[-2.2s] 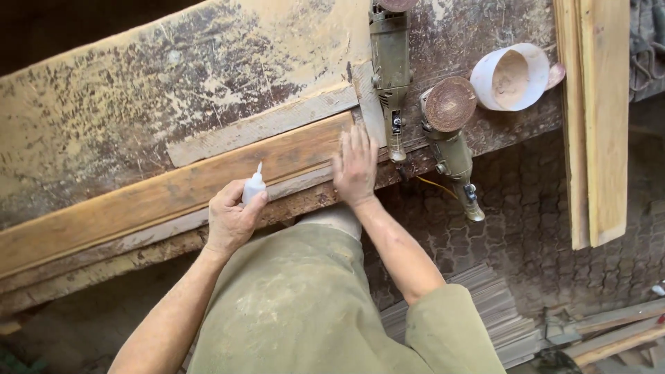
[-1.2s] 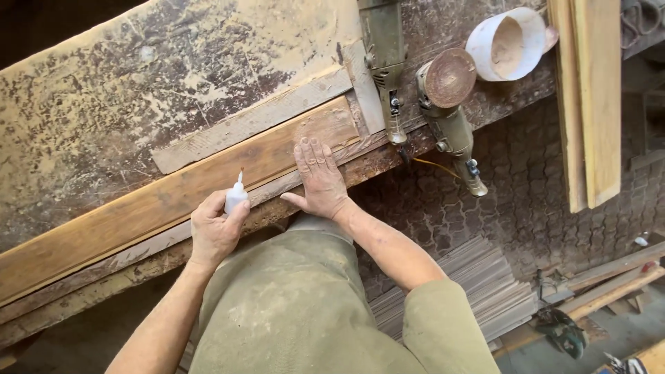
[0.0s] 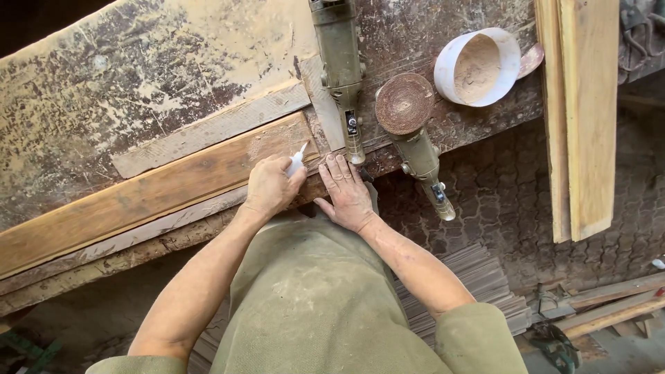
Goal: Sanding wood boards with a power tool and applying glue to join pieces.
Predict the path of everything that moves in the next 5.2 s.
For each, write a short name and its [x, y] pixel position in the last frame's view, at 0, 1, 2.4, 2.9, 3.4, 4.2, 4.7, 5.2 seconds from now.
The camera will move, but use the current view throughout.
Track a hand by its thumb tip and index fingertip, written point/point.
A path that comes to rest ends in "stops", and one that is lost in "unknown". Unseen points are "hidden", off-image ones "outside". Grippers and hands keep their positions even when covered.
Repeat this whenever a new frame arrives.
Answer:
small white glue bottle: [294, 164] [284, 168] [220, 194] [200, 200] [240, 198] [171, 258] [145, 206] [158, 194]
folded sandpaper piece: [531, 60] [531, 60] [531, 60] [531, 60] [510, 99] [248, 311] [286, 151] [230, 175]
left hand: [306, 169]/[290, 173] [294, 172]/[282, 179] [236, 198]/[229, 193] [210, 214]/[204, 195] [250, 213]/[244, 191] [181, 271]/[178, 254] [157, 216]/[150, 203] [167, 200]/[161, 192]
right hand: [314, 199]/[320, 164] [313, 198]/[320, 166] [330, 149]/[327, 150] [491, 134]/[500, 128] [516, 89]/[518, 94] [248, 311]/[242, 303] [276, 161]/[275, 144] [255, 179]/[238, 164]

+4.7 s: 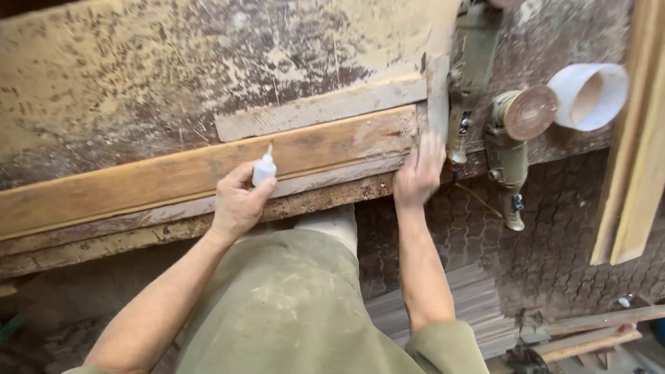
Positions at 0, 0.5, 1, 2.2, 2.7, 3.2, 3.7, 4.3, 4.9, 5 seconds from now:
small white glue bottle: [264, 170] [262, 162] [262, 162] [358, 165] [399, 151] [381, 158] [345, 170] [240, 192] [301, 167] [299, 167]
folded sandpaper piece: [424, 137] [338, 154] [412, 133] [415, 158] [416, 195] [415, 187] [404, 177] [287, 172] [347, 158] [345, 158]
left hand: [274, 183]/[269, 168] [270, 170]/[264, 160] [270, 172]/[263, 161] [368, 177]/[363, 162] [411, 159]/[395, 163] [392, 165]/[378, 170] [358, 173]/[349, 178] [249, 193]/[244, 194] [303, 170]/[294, 180] [303, 170]/[296, 178]
right hand: [407, 145]/[413, 129] [358, 163]/[348, 145] [417, 149]/[411, 125] [422, 170]/[412, 151] [426, 209]/[415, 190] [427, 202]/[416, 186] [412, 184]/[403, 169] [305, 170]/[284, 163] [355, 169]/[345, 149] [355, 170]/[344, 150]

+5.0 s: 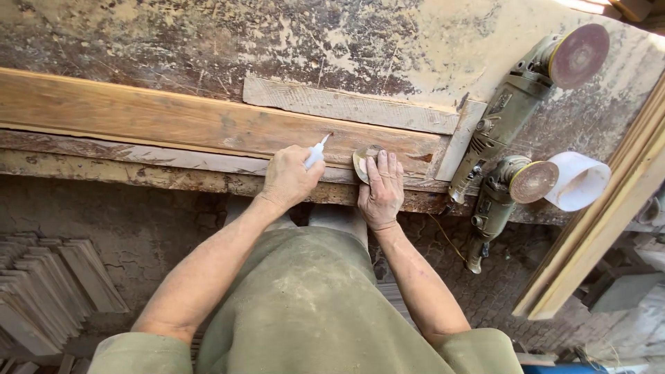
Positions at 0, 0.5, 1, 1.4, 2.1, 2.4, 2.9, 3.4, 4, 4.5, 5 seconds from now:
small white glue bottle: [314, 156] [244, 193] [166, 148] [197, 123] [455, 227] [494, 245] [535, 206] stops
folded sandpaper piece: [363, 164] [274, 153] [349, 170] [481, 243] [568, 203] stops
angle grinder with yellow-rimmed pad: [494, 210] [494, 210] [494, 210] [494, 210] [494, 210] [494, 210] [494, 210] [491, 237] outside outside outside
worn round sanding disc: [534, 182] [534, 182] [534, 182] [534, 182] [534, 182] [534, 182] [534, 182] [547, 211] outside outside outside
left hand: [322, 162]/[310, 168] [246, 202]/[240, 206] [164, 167]/[166, 165] [206, 139]/[202, 131] [461, 247]/[472, 222] [493, 259]/[503, 244] [409, 244]/[402, 226] [420, 265]/[413, 245] outside outside outside
right hand: [368, 178]/[367, 157] [281, 172]/[267, 147] [349, 201]/[339, 178] [470, 251]/[469, 263] [535, 247]/[542, 237] [498, 257]/[501, 240] [523, 215]/[543, 214] [474, 248]/[487, 225] outside outside outside

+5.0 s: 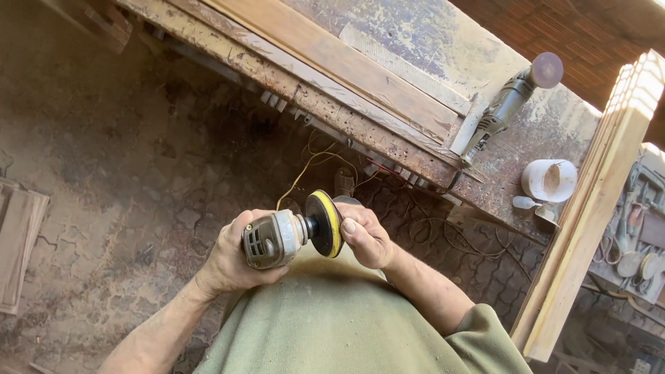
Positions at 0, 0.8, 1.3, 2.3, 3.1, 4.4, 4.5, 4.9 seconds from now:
angle grinder with yellow-rimmed pad: [268, 242] [260, 229] [260, 225] [253, 216] [265, 181] [204, 96] [217, 89] [271, 104]
worn round sanding disc: [334, 222] [292, 275] [290, 278] [297, 271] [431, 154] [444, 155] stops
left hand: [292, 272]/[266, 226] [287, 287]/[286, 265] [287, 282]/[283, 263] [268, 275]/[277, 254] [281, 218]/[255, 206] [199, 146]/[202, 167] [213, 133]/[215, 156] [267, 138]/[265, 164]
right hand: [341, 222]/[344, 245] [299, 284]/[310, 294] [284, 275]/[302, 288] [294, 250]/[311, 271] [438, 159]/[426, 157] [186, 83]/[197, 86] [201, 78]/[212, 81] [261, 97]/[269, 96]

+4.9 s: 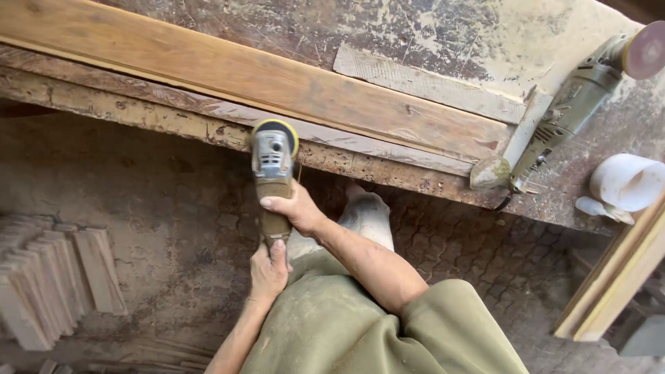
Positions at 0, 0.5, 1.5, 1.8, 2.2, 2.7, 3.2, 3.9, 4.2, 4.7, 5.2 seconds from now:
angle grinder with yellow-rimmed pad: [274, 194] [347, 201] [355, 207] [360, 207] [367, 213] [286, 210] [297, 218] [321, 201] [328, 206] [360, 211] [346, 205]
left hand: [281, 238]/[286, 257] [339, 249]/[328, 254] [346, 248]/[334, 262] [353, 251]/[338, 261] [355, 253]/[335, 259] [311, 269]/[306, 263] [307, 277]/[298, 274] [323, 245]/[323, 268] [331, 252]/[327, 270] [353, 256]/[340, 261] [342, 249]/[337, 265]
right hand: [261, 202]/[269, 186] [337, 210]/[341, 198] [346, 216]/[350, 201] [354, 218]/[357, 203] [358, 220]/[355, 209] [326, 218]/[322, 188] [345, 207]/[337, 187] [305, 213]/[316, 193] [315, 220]/[325, 197] [349, 221]/[359, 202] [334, 216]/[344, 193]

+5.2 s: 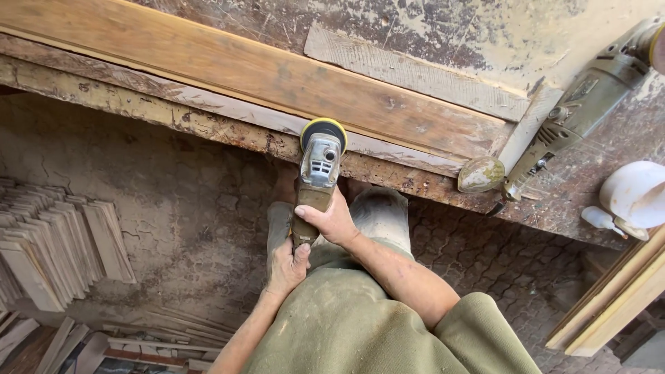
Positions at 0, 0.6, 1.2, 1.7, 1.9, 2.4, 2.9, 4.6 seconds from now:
angle grinder with yellow-rimmed pad: [314, 197] [302, 195] [333, 208] [290, 200] [341, 205] [388, 212] [384, 140] [499, 262]
left hand: [308, 243]/[305, 258] [300, 242]/[300, 259] [320, 251]/[310, 254] [292, 244]/[291, 260] [330, 260]/[311, 254] [384, 255]/[381, 225] [260, 236]/[251, 229] [483, 344]/[475, 332]
right hand: [295, 210]/[311, 185] [280, 207]/[297, 183] [310, 215]/[325, 199] [270, 210]/[290, 189] [316, 216]/[330, 200] [354, 208]/[372, 162] [371, 129]/[396, 104] [457, 345]/[453, 339]

